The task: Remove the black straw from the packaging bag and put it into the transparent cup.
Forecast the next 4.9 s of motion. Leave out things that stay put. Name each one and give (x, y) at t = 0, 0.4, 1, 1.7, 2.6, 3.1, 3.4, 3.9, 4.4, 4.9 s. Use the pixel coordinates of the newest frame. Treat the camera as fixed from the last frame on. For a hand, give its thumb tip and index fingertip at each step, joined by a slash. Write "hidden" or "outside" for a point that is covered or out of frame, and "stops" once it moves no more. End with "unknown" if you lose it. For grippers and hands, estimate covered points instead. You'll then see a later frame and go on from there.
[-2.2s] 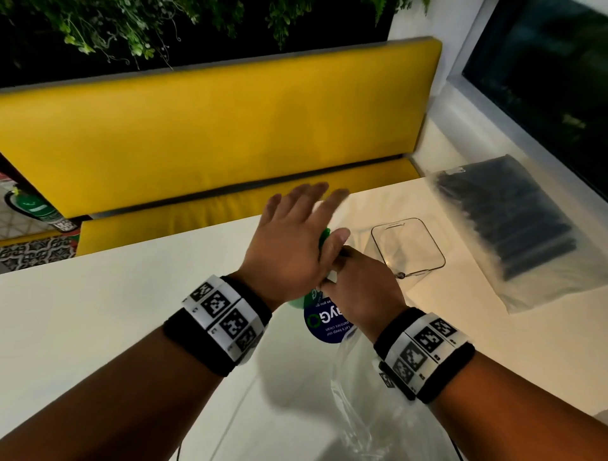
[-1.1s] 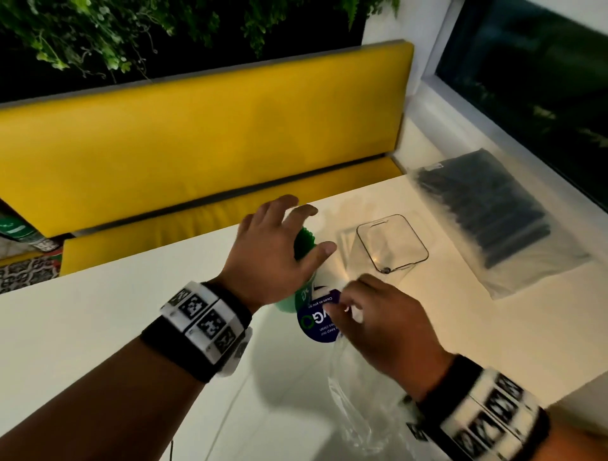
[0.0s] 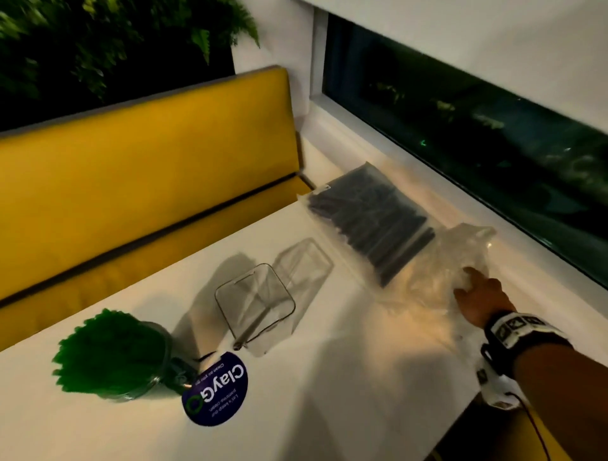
clear crumpled plastic bag: (417, 313) (452, 273) stops
frosted zip packaging bag: (376, 231) (376, 231) hidden hidden hidden outside outside outside outside outside

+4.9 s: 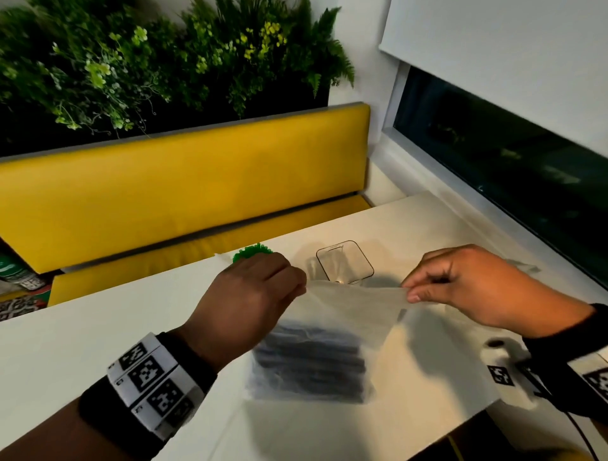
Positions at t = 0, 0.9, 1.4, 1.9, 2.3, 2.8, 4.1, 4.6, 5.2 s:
frosted zip packaging bag: (318, 340) (327, 348) (348, 383) (361, 396) (358, 399) (356, 401) (355, 364) (362, 374) (360, 383)
bunch of wrapped black straws: hidden hidden hidden hidden hidden (374, 367) (339, 256) stops
left hand: (302, 287)/(297, 286) (304, 304)/(304, 298) (335, 351)/(331, 369) (349, 360)/(349, 336) (359, 366)/(358, 362) (372, 368)/(378, 365) (351, 265)/(317, 220) (360, 361)/(367, 369) (358, 376)/(349, 375)
right hand: (405, 302)/(402, 296) (338, 284)/(364, 281) (317, 304)/(318, 286) (334, 358)/(340, 328) (375, 340)/(365, 347) (394, 347)/(370, 338) (405, 350)/(383, 343) (383, 334)/(354, 318) (383, 335)/(364, 345)

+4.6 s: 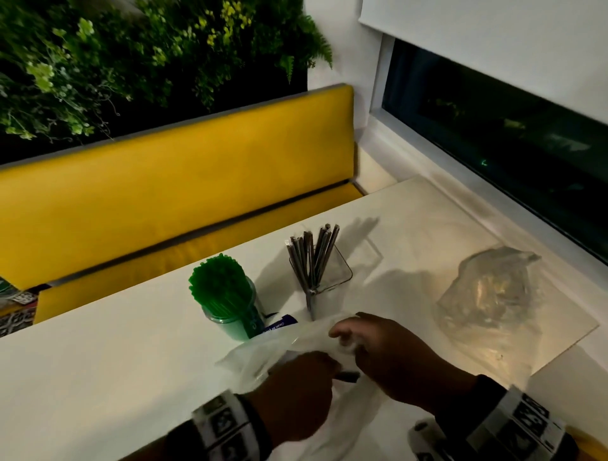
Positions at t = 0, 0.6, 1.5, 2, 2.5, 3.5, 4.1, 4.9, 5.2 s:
frosted zip packaging bag: (333, 399) (328, 413) (347, 415) (321, 393) (316, 388) (339, 398) (332, 417) (336, 425) (332, 418)
bunch of wrapped black straws: hidden (336, 392) (325, 340) (308, 240) (319, 258) hidden hidden hidden hidden
bunch of wrapped black straws: hidden hidden hidden hidden hidden hidden (340, 407) (341, 408) (355, 385)
left hand: (332, 382)/(341, 389) (337, 393)/(329, 391) (359, 364)/(363, 354) (332, 226)/(315, 214) (337, 254)/(315, 218) (346, 386)/(351, 375) (349, 402)/(333, 396) (350, 404)/(334, 402) (363, 380)/(353, 391)
right hand: (357, 351)/(325, 334) (355, 354)/(333, 368) (375, 348)/(359, 338) (376, 364)/(364, 359) (383, 359)/(371, 357) (355, 360)/(342, 357) (350, 366)/(321, 355) (352, 376)/(328, 361) (362, 354)/(352, 364)

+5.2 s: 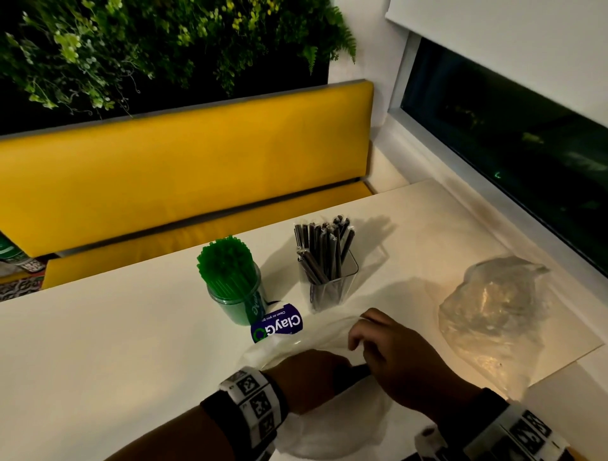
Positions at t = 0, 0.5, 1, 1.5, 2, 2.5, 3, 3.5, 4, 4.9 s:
frosted zip packaging bag: (328, 404) (330, 381) (312, 368) (309, 360) (309, 356) (310, 356) (310, 354) (310, 355) (309, 361) (317, 392)
bunch of wrapped black straws: (352, 375) (312, 251) (310, 231) (319, 241) hidden hidden hidden hidden hidden hidden
left hand: (361, 371)/(349, 381) (346, 256)/(345, 245) (332, 218)/(318, 216) (343, 256)/(325, 202) (342, 248)/(323, 186) (365, 246)/(357, 191) (343, 258)/(326, 199) (343, 251)/(345, 237) (347, 248)/(340, 212) (318, 365)/(313, 367)
right hand: (363, 345)/(352, 354) (361, 313)/(368, 313) (348, 281)/(342, 270) (348, 280)/(343, 274) (347, 278)/(343, 276) (346, 279)/(344, 275) (347, 278)/(343, 276) (347, 279)/(347, 279) (348, 291)/(355, 261) (319, 353)/(318, 322)

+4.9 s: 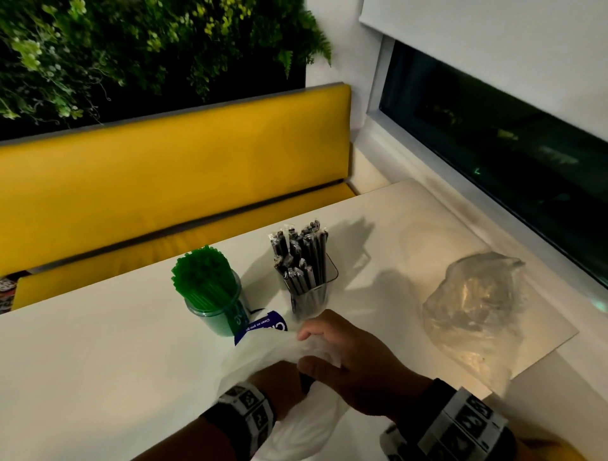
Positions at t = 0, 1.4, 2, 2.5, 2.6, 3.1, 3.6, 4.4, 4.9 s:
frosted zip packaging bag: (299, 404) (312, 362) (309, 355) (308, 356) (309, 354) (305, 356) (309, 362) (296, 389) (303, 380)
bunch of wrapped black straws: hidden (272, 225) (301, 253) (306, 254) (307, 254) hidden hidden hidden hidden
bunch of wrapped black straws: hidden hidden (308, 392) (308, 392) (308, 392) (308, 392) (308, 392) (316, 358) (308, 349)
left hand: (303, 374)/(299, 377) (270, 186)/(267, 181) (320, 243)/(303, 228) (330, 222)/(325, 210) (309, 233)/(303, 220) (337, 219)/(324, 177) (330, 259)/(332, 241) (314, 366)/(306, 338) unknown
right hand: (297, 365)/(296, 332) (341, 291)/(341, 267) (337, 282)/(337, 285) (333, 282)/(332, 282) (334, 282)/(333, 283) (334, 285)/(331, 282) (335, 301)/(343, 284) (329, 340)/(318, 331) (352, 368)/(344, 347)

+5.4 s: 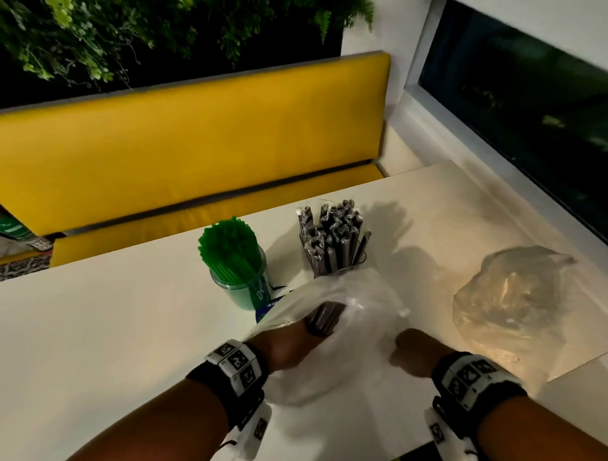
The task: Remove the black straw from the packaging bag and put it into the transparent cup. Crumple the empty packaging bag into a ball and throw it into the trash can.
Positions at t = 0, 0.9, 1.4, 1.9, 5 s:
frosted zip packaging bag: (337, 342) (326, 357) (336, 323) (336, 323) hidden
bunch of wrapped black straws: (323, 319) (232, 179) (312, 199) (335, 218) hidden
left hand: (333, 320)/(336, 315) (298, 192)/(297, 183) (332, 192)/(328, 193) (359, 243)/(332, 172) unknown
right hand: (380, 344)/(383, 347) (351, 323)/(361, 302) (353, 268)/(352, 270) (353, 265)/(351, 269) unknown

